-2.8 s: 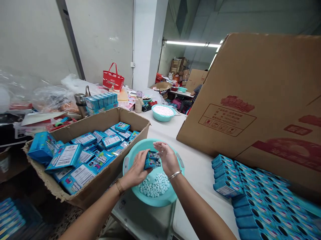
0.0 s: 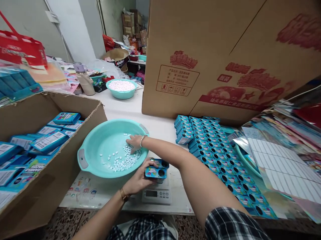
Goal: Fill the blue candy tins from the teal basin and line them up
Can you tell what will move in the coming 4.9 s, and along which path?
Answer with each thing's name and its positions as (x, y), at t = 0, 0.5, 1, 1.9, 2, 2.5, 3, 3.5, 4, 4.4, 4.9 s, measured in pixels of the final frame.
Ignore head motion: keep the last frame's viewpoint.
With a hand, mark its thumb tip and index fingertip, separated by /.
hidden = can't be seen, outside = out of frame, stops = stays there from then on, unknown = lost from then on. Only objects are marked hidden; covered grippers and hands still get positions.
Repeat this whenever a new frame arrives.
blue candy tin: (155, 173) (121, 193) (117, 172) (123, 177) stops
handful of pale blue candies: hidden hidden hidden (152, 123) (168, 131) (175, 157) (173, 159) (201, 162) (196, 165) (178, 160) (172, 164)
left hand: (157, 182)/(157, 168) (124, 199)/(123, 186) (123, 177)/(121, 167) (117, 188)/(108, 169) (126, 188)/(118, 169) (167, 174)/(167, 162) (167, 172)/(167, 163) (151, 169)/(148, 152) (148, 169)/(149, 160) (163, 171)/(161, 164) (163, 168)/(164, 167)
right hand: (130, 155)/(128, 144) (126, 168)/(125, 159) (120, 143)/(122, 144) (152, 114)/(151, 118) (165, 118)/(164, 123) (182, 142)/(177, 150) (179, 146)/(175, 154) (203, 151)/(202, 157) (198, 154)/(197, 160) (185, 147)/(182, 154) (179, 151)/(174, 157)

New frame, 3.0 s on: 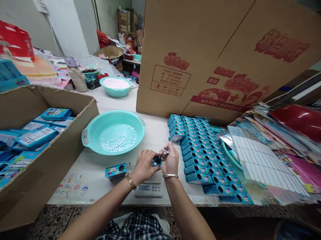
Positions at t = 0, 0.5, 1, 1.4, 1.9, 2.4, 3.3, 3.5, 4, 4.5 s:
handful of pale blue candies: (165, 153) (190, 155) (185, 159) (169, 154) (164, 158) hidden hidden hidden hidden (114, 133)
left hand: (159, 167)/(160, 158) (143, 162)/(141, 147) (140, 162)/(142, 154) (156, 164)/(154, 159) (156, 162)/(157, 161) (133, 153)/(134, 150) (128, 174)/(129, 163) (116, 172)/(112, 159) (103, 154)/(104, 148) (100, 154)/(102, 150)
right hand: (170, 141)/(167, 148) (192, 145)/(191, 151) (188, 148)/(187, 154) (176, 142)/(173, 149) (171, 146)/(166, 151) (177, 144)/(176, 149) (171, 147)/(168, 152) (165, 139)/(162, 142) (104, 135)/(112, 139) (109, 126)/(109, 129)

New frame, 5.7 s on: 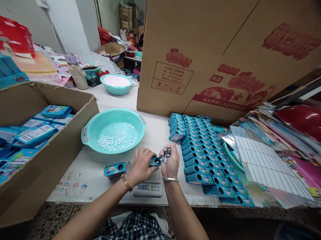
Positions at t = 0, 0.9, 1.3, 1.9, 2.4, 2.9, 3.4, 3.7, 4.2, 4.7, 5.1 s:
blue candy tin: (155, 162) (153, 161) (153, 162) (171, 157) (170, 154) (163, 154) (153, 161) (153, 161) (153, 161) (152, 162) (155, 163)
handful of pale blue candies: (167, 153) (187, 171) (182, 168) (172, 161) (171, 159) (173, 161) (184, 164) (187, 168) (186, 168) (180, 165) (175, 163)
left hand: (157, 168)/(158, 158) (141, 166)/(141, 151) (148, 168)/(149, 153) (168, 159)/(176, 156) (166, 156)/(176, 152) (161, 157)/(163, 150) (147, 166)/(143, 149) (124, 157)/(117, 143) (137, 166)/(135, 151) (147, 168)/(147, 154) (142, 164)/(141, 152)
right hand: (174, 142)/(169, 148) (188, 160)/(190, 164) (183, 157)/(185, 161) (175, 153)/(174, 153) (174, 152)/(173, 151) (176, 153)/(176, 153) (186, 155)/(186, 157) (188, 156)/(187, 159) (186, 155)/(184, 157) (162, 158)/(159, 154) (171, 153)/(172, 154)

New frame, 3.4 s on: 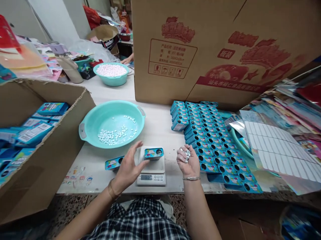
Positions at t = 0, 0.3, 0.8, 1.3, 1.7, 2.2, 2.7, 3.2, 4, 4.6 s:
handful of pale blue candies: (186, 155) (189, 159) (187, 159) (181, 157) (176, 156) (169, 153) (174, 151) (172, 148) (170, 149) (176, 150)
left hand: (146, 160)/(141, 142) (119, 153)/(111, 139) (134, 161)/(131, 145) (146, 162)/(146, 147) (140, 158)/(139, 145) (153, 151)/(156, 147) (164, 147)/(166, 147) (168, 147)/(170, 143) (168, 144)/(171, 145) (164, 146)/(167, 144)
right hand: (187, 146)/(188, 148) (190, 147)/(189, 150) (188, 146)/(185, 148) (161, 151)/(158, 147) (171, 145)/(172, 146) (166, 141)/(166, 142) (172, 140)/(172, 140) (171, 138)/(171, 137) (171, 137)/(170, 136) (176, 138)/(175, 138)

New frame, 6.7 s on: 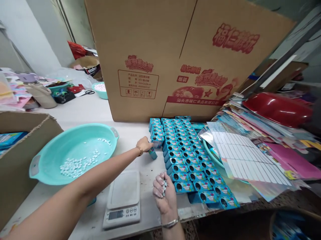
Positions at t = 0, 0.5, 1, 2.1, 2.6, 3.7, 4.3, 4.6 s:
blue candy tin: (93, 201) (89, 201) (83, 202) (115, 184) (121, 182) (117, 184) (122, 181) (126, 180)
handful of pale blue candies: (164, 187) (163, 190) (145, 178) (149, 171) (132, 168) (166, 178) hidden hidden
left hand: (154, 144)/(150, 142) (141, 138)/(143, 138) (73, 213)/(78, 197) (78, 205)/(72, 183) (125, 190)/(125, 173) (73, 207)/(76, 194) (112, 184)/(115, 182) (119, 181)/(121, 179)
right hand: (164, 173)/(163, 178) (164, 176)/(164, 180) (144, 168)/(147, 170) (150, 158)/(150, 163) (136, 152)/(135, 159) (166, 167)/(168, 172) (130, 180)/(127, 174) (133, 181)/(129, 176)

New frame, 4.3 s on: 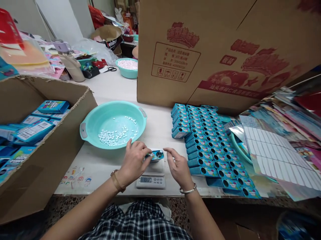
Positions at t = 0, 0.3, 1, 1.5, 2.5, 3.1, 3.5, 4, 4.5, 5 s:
handful of pale blue candies: hidden hidden (182, 159) (186, 161) (193, 165) (194, 163) (195, 162) (188, 163) (165, 148) (180, 149)
left hand: (151, 156)/(152, 154) (157, 154)/(157, 153) (113, 168)/(114, 165) (120, 170)/(121, 167) (127, 159)/(128, 153) (142, 161)/(143, 150) (135, 158)/(136, 149) (136, 159)/(137, 151) (135, 162)/(137, 153) (142, 160)/(144, 153)
right hand: (167, 155)/(163, 150) (169, 157)/(166, 152) (179, 149)/(178, 149) (156, 151)/(155, 155) (195, 154)/(191, 158) (159, 153)/(161, 153) (196, 149)/(194, 153) (187, 154)/(188, 152) (173, 137)/(169, 140) (187, 140)/(183, 143)

